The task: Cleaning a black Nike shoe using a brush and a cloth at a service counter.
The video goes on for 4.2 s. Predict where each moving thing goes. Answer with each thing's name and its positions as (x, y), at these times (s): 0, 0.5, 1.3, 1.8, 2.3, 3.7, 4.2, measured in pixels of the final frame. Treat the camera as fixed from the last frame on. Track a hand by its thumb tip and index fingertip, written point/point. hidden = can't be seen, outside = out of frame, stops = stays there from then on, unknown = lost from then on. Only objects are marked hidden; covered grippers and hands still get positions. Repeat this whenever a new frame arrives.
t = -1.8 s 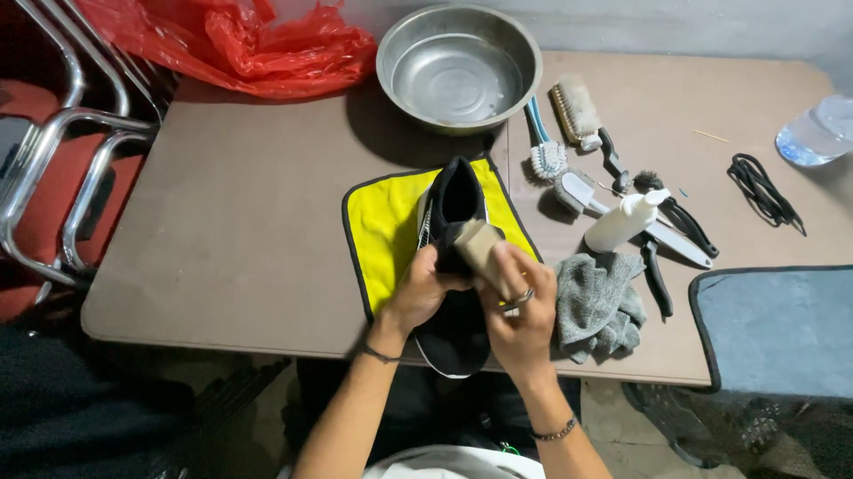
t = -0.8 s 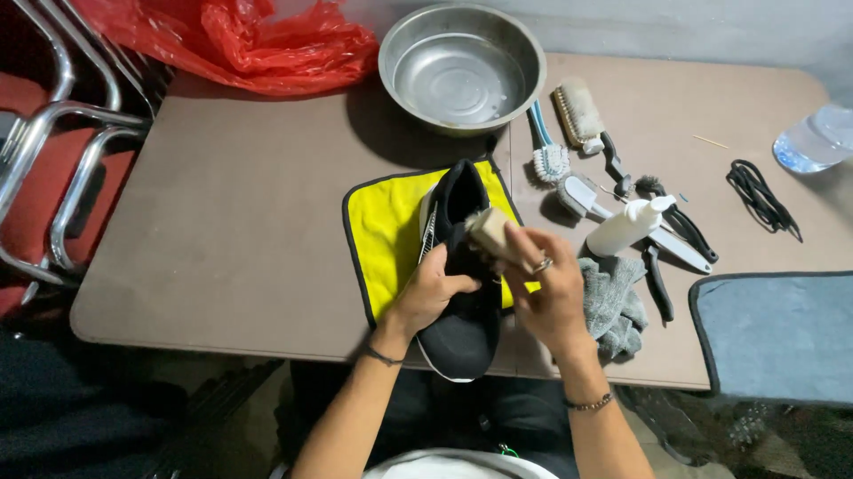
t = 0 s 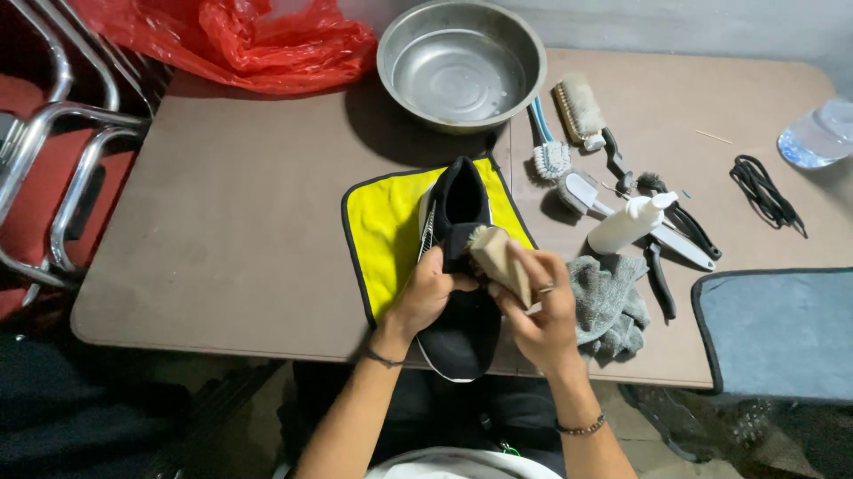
wooden block brush with brown bristles: (500, 262) (533, 260) (527, 241) (504, 231) (506, 220) (538, 238) (550, 245)
right hand: (508, 277)/(537, 234) (518, 281)/(548, 241) (517, 262)/(531, 225) (503, 264)/(493, 234) (500, 248)/(498, 216) (554, 245)/(566, 225) (582, 272)/(603, 249)

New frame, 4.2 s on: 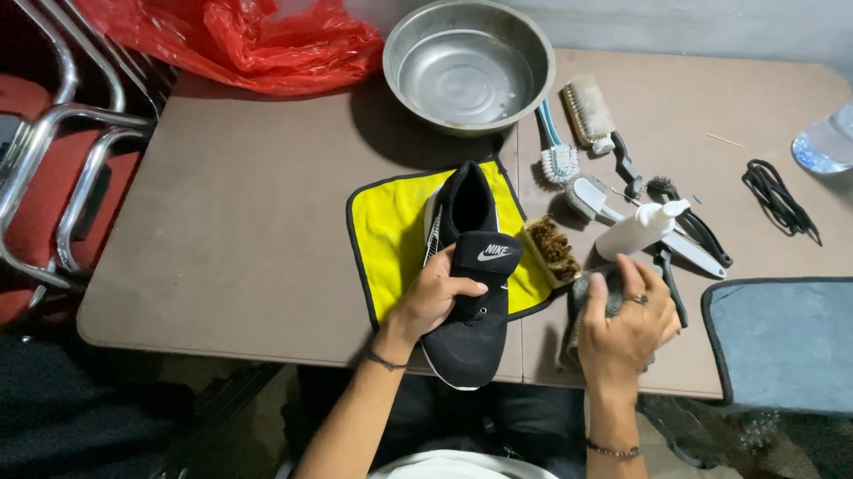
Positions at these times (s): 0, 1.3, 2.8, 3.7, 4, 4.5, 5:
gray microfiber cloth: (606, 303) (481, 254) (473, 224) (620, 288) (614, 289) (629, 304) (629, 304)
left hand: (490, 295)/(494, 252) (485, 284)/(493, 271) (489, 278)/(488, 257) (483, 327)/(498, 320) (470, 379)/(478, 388) (447, 412)/(493, 371) (428, 309)/(466, 261)
right hand: (590, 279)/(612, 255) (500, 222)/(495, 224) (484, 198)/(482, 206) (608, 301)/(621, 283) (606, 304)/(617, 286) (547, 340)/(537, 338) (515, 357)/(517, 357)

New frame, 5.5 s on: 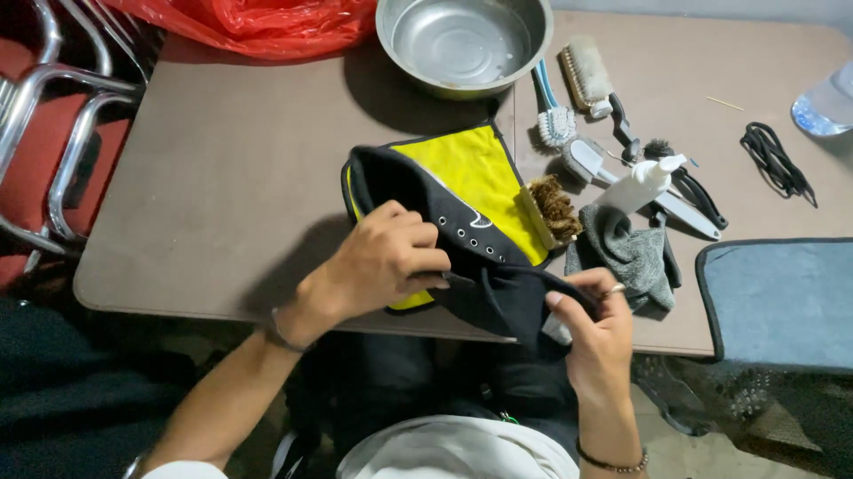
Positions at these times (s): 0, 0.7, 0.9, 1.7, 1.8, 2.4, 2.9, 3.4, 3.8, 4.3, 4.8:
black Nike shoe: (446, 246) (440, 262) (437, 265) (432, 263) (432, 264) (438, 283) (443, 273) (444, 272) (440, 274) (403, 275) (395, 270)
left hand: (446, 271)/(436, 265) (467, 297)/(467, 254) (465, 290)/(477, 271) (493, 277)/(470, 291) (497, 272)/(491, 269) (496, 289)/(495, 278) (487, 263)/(485, 268) (490, 249)/(487, 264) (497, 240)/(497, 251) (442, 210)/(434, 230) (423, 204)/(416, 222)
right hand: (550, 293)/(568, 288) (496, 261)/(520, 243) (493, 274)/(515, 230) (496, 279)/(530, 299) (499, 281)/(530, 300) (519, 251)/(539, 258) (492, 265)/(511, 256) (481, 279)/(522, 267) (479, 282)/(516, 273) (480, 276)/(484, 254) (545, 221)/(571, 200)

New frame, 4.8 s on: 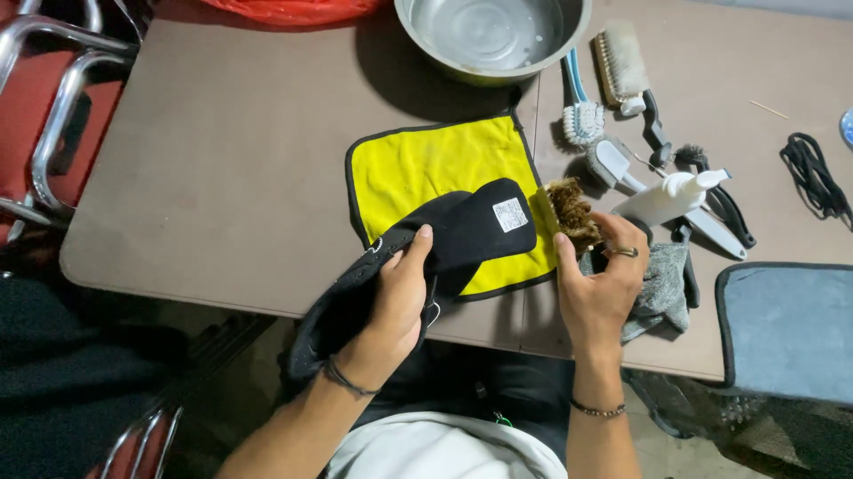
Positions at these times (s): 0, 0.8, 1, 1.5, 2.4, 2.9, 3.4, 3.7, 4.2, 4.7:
wooden block brush with brown bristles: (570, 217) (568, 211) (568, 216) (583, 206) outside (500, 9) (491, 21) outside outside (537, 2)
left hand: (431, 208)/(422, 223) (463, 229)/(443, 227) (470, 212)/(439, 217) (470, 204)/(443, 222) (445, 230)/(453, 227) (445, 230)/(456, 228) (445, 229)/(454, 222) (446, 227)/(455, 225) (445, 226)/(458, 224) (445, 226)/(450, 217)
right hand: (561, 233)/(593, 214) (514, 228)/(522, 214) (566, 232)/(591, 217) (560, 237)/(603, 195) outside (488, 29)/(505, 15) (483, 43)/(495, 3) outside outside outside

